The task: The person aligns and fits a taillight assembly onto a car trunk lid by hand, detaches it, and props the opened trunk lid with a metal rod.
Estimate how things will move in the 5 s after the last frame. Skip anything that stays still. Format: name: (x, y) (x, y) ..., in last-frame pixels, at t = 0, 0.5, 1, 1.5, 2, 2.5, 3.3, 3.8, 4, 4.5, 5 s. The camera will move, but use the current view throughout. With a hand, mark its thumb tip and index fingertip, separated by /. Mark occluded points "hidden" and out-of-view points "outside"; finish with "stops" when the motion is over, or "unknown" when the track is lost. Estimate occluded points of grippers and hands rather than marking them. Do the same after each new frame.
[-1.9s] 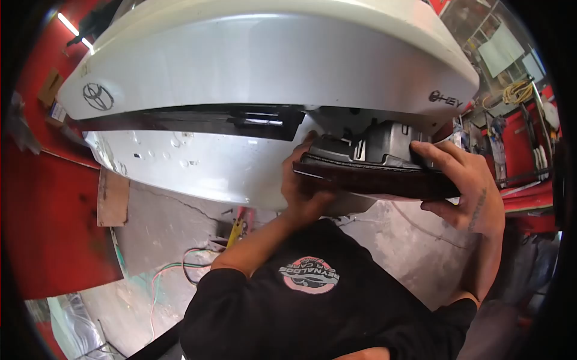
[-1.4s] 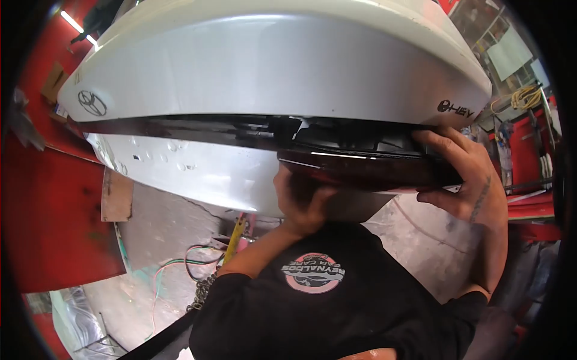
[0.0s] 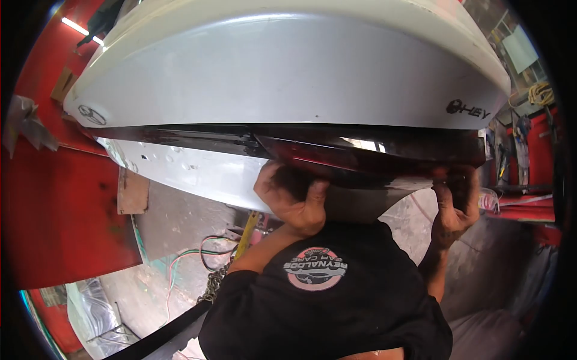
red and clear taillight assembly: (370, 157) (401, 163) (400, 153) (372, 148) (403, 147) (362, 139) (416, 155) (435, 154) stops
white car trunk lid: (279, 81) (279, 81) (279, 81) (279, 81) (279, 81) (293, 47) (350, 52) (390, 61) (385, 62) (390, 55) (377, 56)
left hand: (321, 183)/(267, 159) (323, 176)/(270, 145) (316, 172)/(270, 146) (318, 170)/(266, 153) (278, 160)/(298, 136) (335, 171)/(272, 147) (406, 186)/(395, 150) (409, 186)/(394, 143) (412, 186)/(397, 143) (411, 186)/(394, 144) (402, 182)/(390, 143)
right hand: (440, 181)/(458, 157) (444, 174)/(469, 148) (443, 171)/(467, 146) (451, 174)/(478, 163) (346, 225)/(365, 220) (410, 241)/(433, 235) (470, 193)/(490, 181) (438, 175)/(467, 140) (435, 171)/(469, 137) (436, 171)/(472, 137) (445, 173)/(472, 137)

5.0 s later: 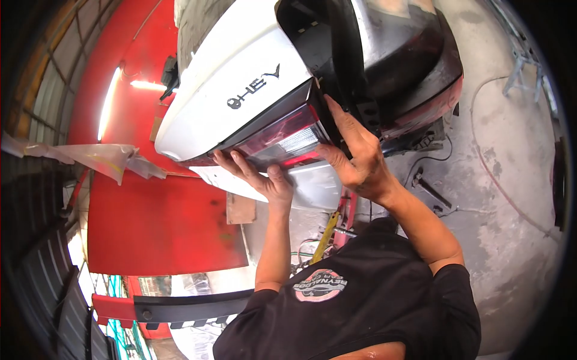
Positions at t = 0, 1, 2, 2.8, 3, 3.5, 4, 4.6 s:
red and clear taillight assembly: (281, 135) (317, 142) (332, 145) (339, 143) (323, 149) (313, 151) (323, 147) (308, 149)
white car trunk lid: (207, 112) (246, 100) (272, 98) (272, 101) (260, 115) (252, 128) (252, 108) (246, 105)
left hand: (275, 165)/(230, 147) (293, 160)/(245, 97) (316, 154)/(282, 115) (311, 156)/(282, 116) (283, 165)/(253, 129) (273, 165)/(234, 135) (278, 164)/(216, 130) (274, 163)/(213, 130)
right hand: (323, 144)/(331, 92) (349, 148)/(357, 113) (358, 154)/(364, 135) (352, 152)/(375, 126) (353, 151)/(373, 124) (342, 151)/(364, 125) (354, 159)/(368, 134) (340, 118)/(351, 88)

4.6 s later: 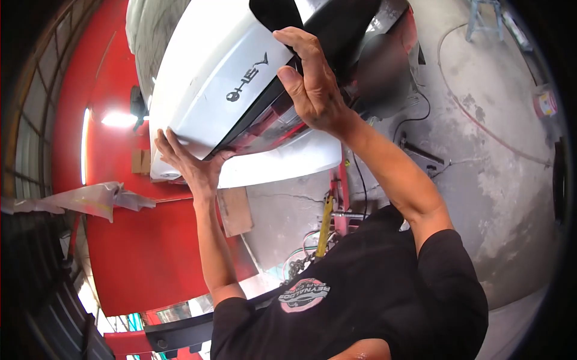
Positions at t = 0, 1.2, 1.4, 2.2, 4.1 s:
red and clear taillight assembly: (268, 124) (292, 110) (301, 107) (304, 101) hidden
white car trunk lid: (198, 99) (196, 125) (202, 117) (203, 119) hidden
left hand: (236, 148)/(167, 128) (292, 114)/(234, 60) (306, 111)/(253, 66) (315, 106)/(261, 69) unknown
right hand: (279, 68)/(279, 32) (324, 106)/(332, 101) (332, 106)/(337, 106) (335, 93)/(336, 93) unknown

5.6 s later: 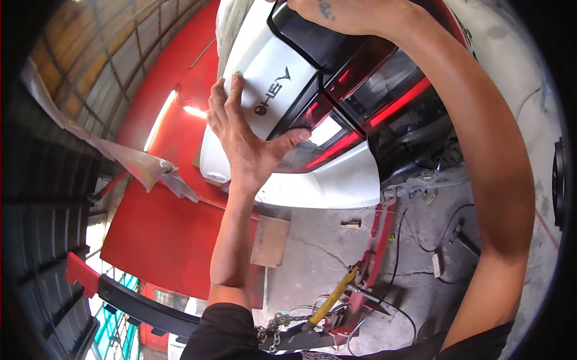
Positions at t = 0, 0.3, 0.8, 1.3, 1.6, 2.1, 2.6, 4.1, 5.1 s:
red and clear taillight assembly: (316, 135) (322, 136) (323, 136) (322, 135) (311, 136) (285, 136) (219, 121) hidden (153, 71)
white car trunk lid: (243, 103) (243, 103) (243, 103) (243, 103) (243, 103) (219, 110) (187, 63) hidden (159, 92)
left hand: (313, 136)/(238, 74) (314, 139)/(238, 75) (315, 139)/(239, 74) (313, 138)/(239, 75) (310, 136)/(235, 74) (284, 129)/(210, 68) (190, 95)/(165, 56) (332, 46)/(327, 3) (136, 63)/(130, 30)
right hand: (291, 7)/(280, 2) (296, 10)/(289, 17) (304, 15)/(313, 17) (301, 16)/(302, 19) (371, 43)/(351, 29) (354, 170)/(360, 162) (297, 186)/(305, 183) (501, 263)/(502, 262) (471, 211)/(459, 209)

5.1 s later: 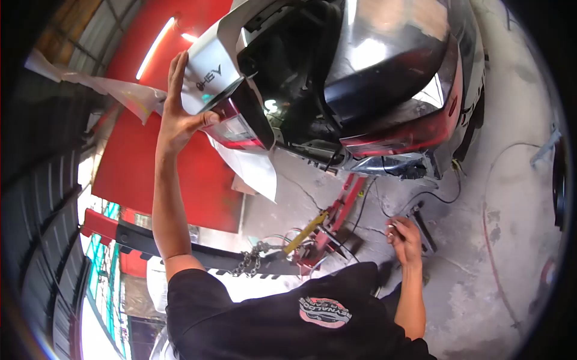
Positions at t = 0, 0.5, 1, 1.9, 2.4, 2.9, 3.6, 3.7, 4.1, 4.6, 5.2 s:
red and clear taillight assembly: (236, 121) (200, 118) (208, 115) (213, 105) (212, 102) (213, 97) (226, 94) (225, 96) (227, 100) (226, 95) (225, 93)
white car trunk lid: (203, 85) (192, 81) (195, 81) (195, 87) (190, 85) (185, 84) (199, 73) (195, 79) (193, 86) (197, 81) (199, 80)
small metal fastener: (392, 229) (261, 63) hidden hidden hidden hidden hidden hidden hidden hidden hidden
left hand: (225, 119)/(189, 49) (202, 112)/(169, 61) (207, 111)/(196, 92) (236, 105)/(204, 83) (234, 105)/(204, 82) (232, 100)/(207, 80) (232, 95)/(202, 77) (231, 94)/(200, 81) (230, 97)/(196, 89) (232, 98)/(200, 83) (233, 97)/(202, 80)
right hand: (400, 221)/(395, 216) (264, 57)/(259, 55) (166, 17)/(174, 16) (166, 13)/(175, 14) (158, 14)/(166, 13) outside (253, 82)/(249, 81) (249, 83)/(243, 82) (244, 83)/(239, 82) (242, 86)/(238, 84) (236, 85)/(234, 90)

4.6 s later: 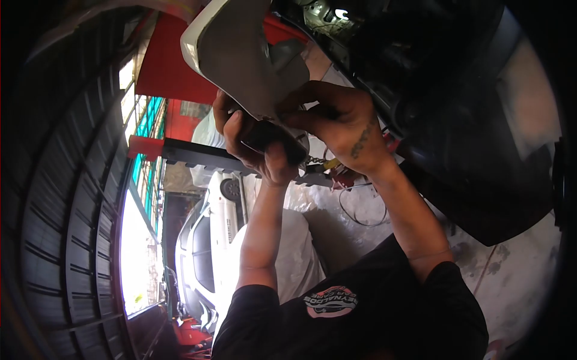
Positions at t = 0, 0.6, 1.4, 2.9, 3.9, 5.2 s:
red and clear taillight assembly: (269, 139) (267, 136) (272, 139) (258, 123) (242, 131) (268, 138)
white car trunk lid: (234, 54) (233, 56) (239, 50) (210, 65) (195, 94) (243, 71)
left hand: (276, 146)/(232, 111) (278, 145)/(234, 109) (278, 146)/(235, 110) (276, 140)/(234, 111) (286, 136)/(220, 119) (274, 141)/(227, 108)
right hand: (292, 119)/(287, 110) (285, 113)/(281, 110) (317, 111)/(312, 117) (286, 115)/(277, 114) (309, 103)/(303, 104) (326, 136)/(317, 122)

